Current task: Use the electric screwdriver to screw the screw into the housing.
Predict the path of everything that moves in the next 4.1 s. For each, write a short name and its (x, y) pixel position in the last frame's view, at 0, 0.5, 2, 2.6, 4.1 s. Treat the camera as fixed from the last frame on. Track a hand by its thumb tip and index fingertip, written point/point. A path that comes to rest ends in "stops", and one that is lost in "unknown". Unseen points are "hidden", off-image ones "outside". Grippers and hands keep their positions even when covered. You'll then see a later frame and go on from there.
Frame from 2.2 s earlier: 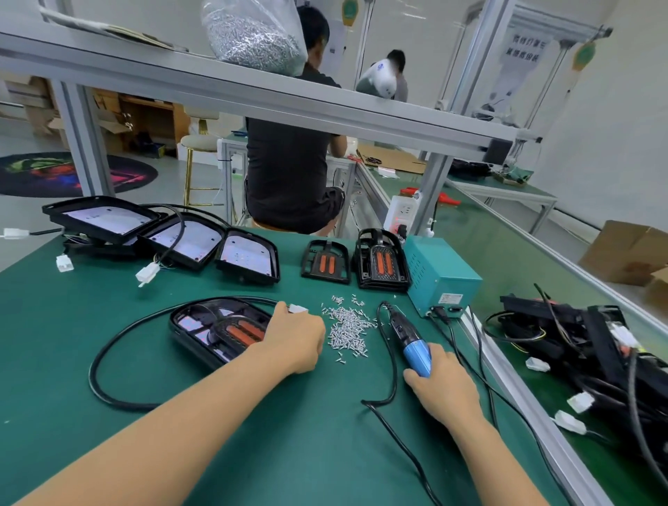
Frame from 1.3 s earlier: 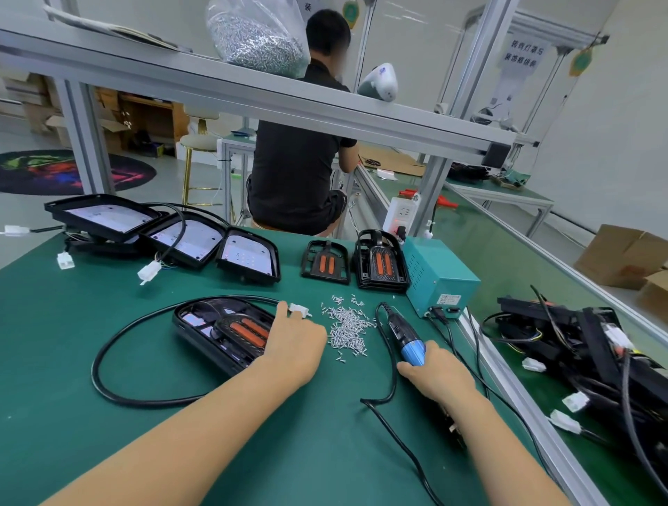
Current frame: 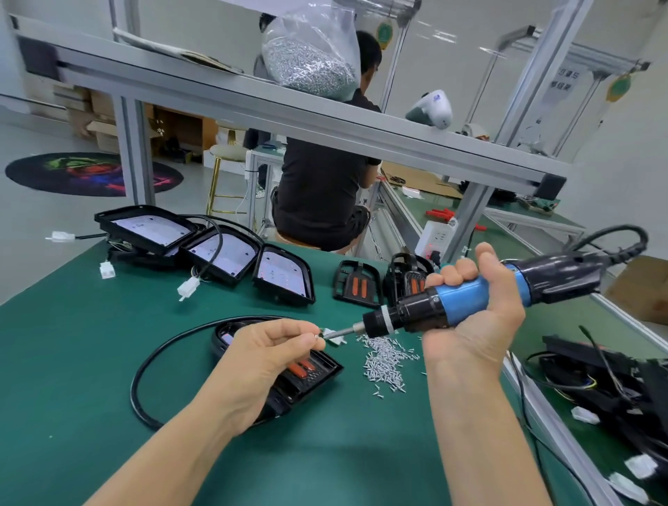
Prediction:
blue and black electric screwdriver: (470, 297) (444, 292) (416, 302) (398, 289) (365, 279)
black lamp housing with orange strips and cable: (292, 367) (292, 367) (292, 367) (268, 362) (271, 365)
small silver screw: (320, 336) (303, 335) (293, 329) (289, 325) (268, 325)
left hand: (313, 342)/(323, 333) (299, 346)/(305, 336) (214, 309)/(208, 324) (257, 336)/(250, 329) (264, 345)/(254, 320)
right hand: (470, 254)/(476, 248) (446, 250)/(453, 243) (410, 270)/(429, 258) (387, 261)/(408, 244) (340, 262)/(369, 241)

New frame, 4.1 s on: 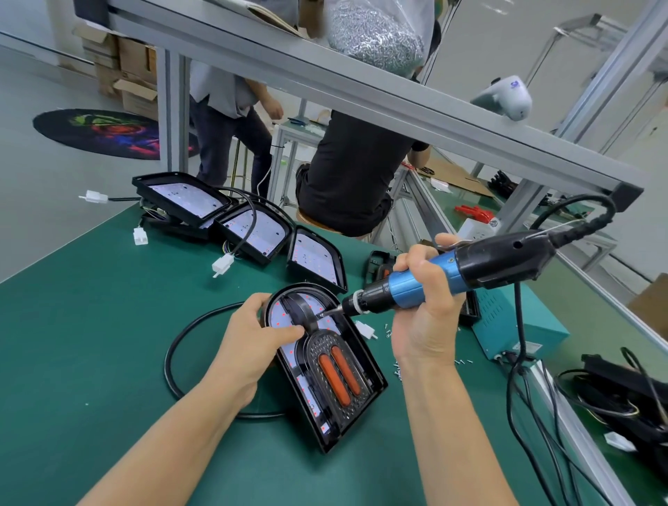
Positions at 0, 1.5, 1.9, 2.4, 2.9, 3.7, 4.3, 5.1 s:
blue and black electric screwdriver: (428, 281) (441, 292) (503, 334) (544, 387) (571, 433) (589, 446) (598, 414) (542, 356)
black lamp housing with orange strips and cable: (325, 363) (324, 363) (319, 362) (346, 368) stops
small silver screw: hidden hidden hidden hidden hidden hidden (399, 340) (361, 343)
left hand: (302, 334)/(293, 307) (289, 341)/(288, 315) (274, 345)/(280, 320) (270, 313)/(269, 280) (418, 358)/(429, 361) (394, 377)/(407, 382) (396, 349)/(403, 343) (355, 342)/(370, 338)
right hand: (404, 259)/(436, 239) (428, 265)/(453, 251) (496, 299)/(529, 293) (536, 349)/(575, 351) (560, 392)/(588, 392) (582, 408)/(606, 400) (591, 374)/(624, 374) (539, 319)/(569, 312)

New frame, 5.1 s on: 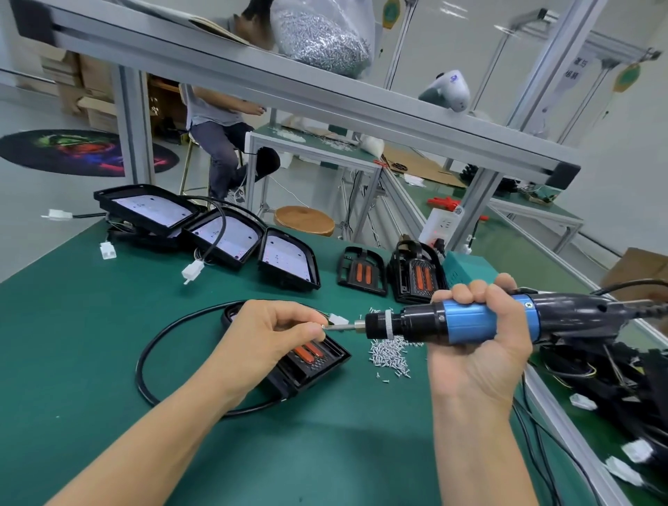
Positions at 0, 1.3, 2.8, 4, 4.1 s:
blue and black electric screwdriver: (482, 320) (420, 307) (526, 381) (522, 341) (501, 328)
black lamp housing with orange strips and cable: (297, 355) (305, 344) (320, 342) stops
small silver screw: (325, 329) (337, 346) hidden hidden hidden
left hand: (320, 329)/(332, 323) (311, 328)/(316, 338) (357, 337)/(358, 347) (341, 350)/(344, 342) (329, 341)/(334, 339)
right hand: (477, 288)/(502, 278) (400, 287)/(417, 272) (517, 349)/(540, 342) (528, 309)/(540, 298) (503, 295)/(516, 283)

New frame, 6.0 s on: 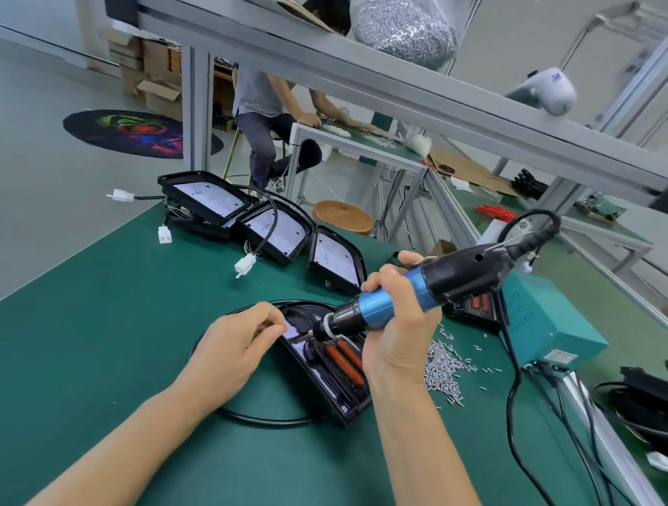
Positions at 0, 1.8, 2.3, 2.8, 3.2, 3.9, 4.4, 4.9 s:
blue and black electric screwdriver: (395, 300) (627, 443) (623, 421) (619, 403) (640, 399) (589, 372) (507, 368) (481, 370)
black lamp housing with orange strips and cable: (329, 360) (323, 338) (323, 338) (323, 338) (323, 338) (342, 359) stops
small silver screw: hidden hidden (434, 372) (449, 372) (454, 372) (393, 364) (356, 400) (350, 403)
left hand: (279, 327)/(284, 333) (405, 355)/(407, 357) (431, 376)/(436, 379) (445, 369)/(449, 375) (412, 383)/(413, 386) (330, 348)/(353, 342) (324, 404)/(337, 390) (322, 401)/(336, 391)
right hand: (378, 272)/(400, 265) (582, 390)/(614, 392) unknown

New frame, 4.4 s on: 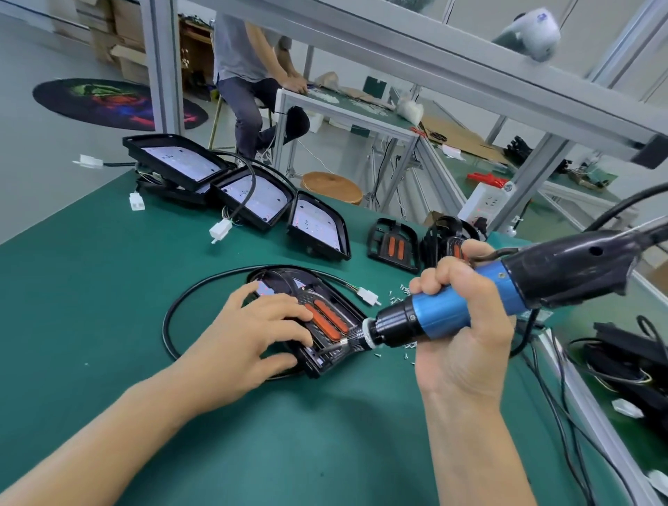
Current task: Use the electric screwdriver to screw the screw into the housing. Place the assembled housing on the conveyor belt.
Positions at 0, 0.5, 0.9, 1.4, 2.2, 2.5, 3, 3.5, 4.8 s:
blue and black electric screwdriver: (459, 304) (435, 307) (473, 309) (623, 386) (521, 395) (520, 388) (515, 392) stops
black lamp housing with orange strips and cable: (313, 319) (314, 321) (313, 319) (319, 319) (319, 319) (319, 319) (316, 318) (314, 317) (385, 319)
left hand: (299, 361)/(312, 347) (298, 357)/(311, 348) (295, 359)/(311, 346) (291, 368)/(321, 332) (280, 353)/(293, 308) (226, 332)/(229, 285) (232, 317)/(202, 276) (297, 305)/(231, 274) (269, 305)/(287, 278)
right hand: (440, 272)/(459, 250) (418, 274)/(439, 273) (466, 263)/(490, 241) (607, 322)/(612, 341) (492, 357)/(511, 375) (492, 344)/(518, 358) (330, 297)/(355, 266) (320, 289)/(345, 311) (406, 315)/(411, 285)

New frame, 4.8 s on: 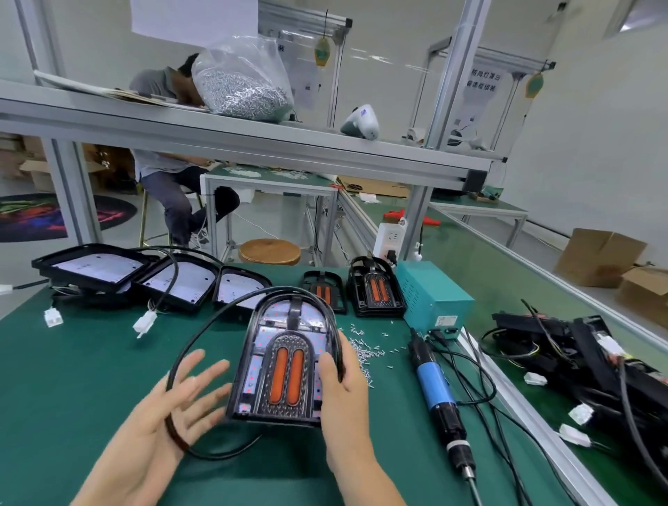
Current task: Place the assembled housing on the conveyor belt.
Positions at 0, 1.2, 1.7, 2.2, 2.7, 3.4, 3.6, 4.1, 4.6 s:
black lamp housing with orange strips and cable: (286, 362) (598, 357) outside outside outside outside outside outside outside
left hand: (193, 381)/(209, 351) (468, 335)/(480, 324) (578, 297)/(593, 305) (618, 333)/(609, 313) (605, 365)/(645, 320) (594, 377)/(624, 343) (577, 373)/(603, 341) (512, 355)/(545, 321) (406, 353)/(438, 312)
right hand: (322, 354)/(321, 326) (542, 360)/(574, 330) outside outside outside (660, 348)/(653, 334) (657, 349)/(656, 335) (626, 329)/(656, 317) (451, 328)/(464, 300)

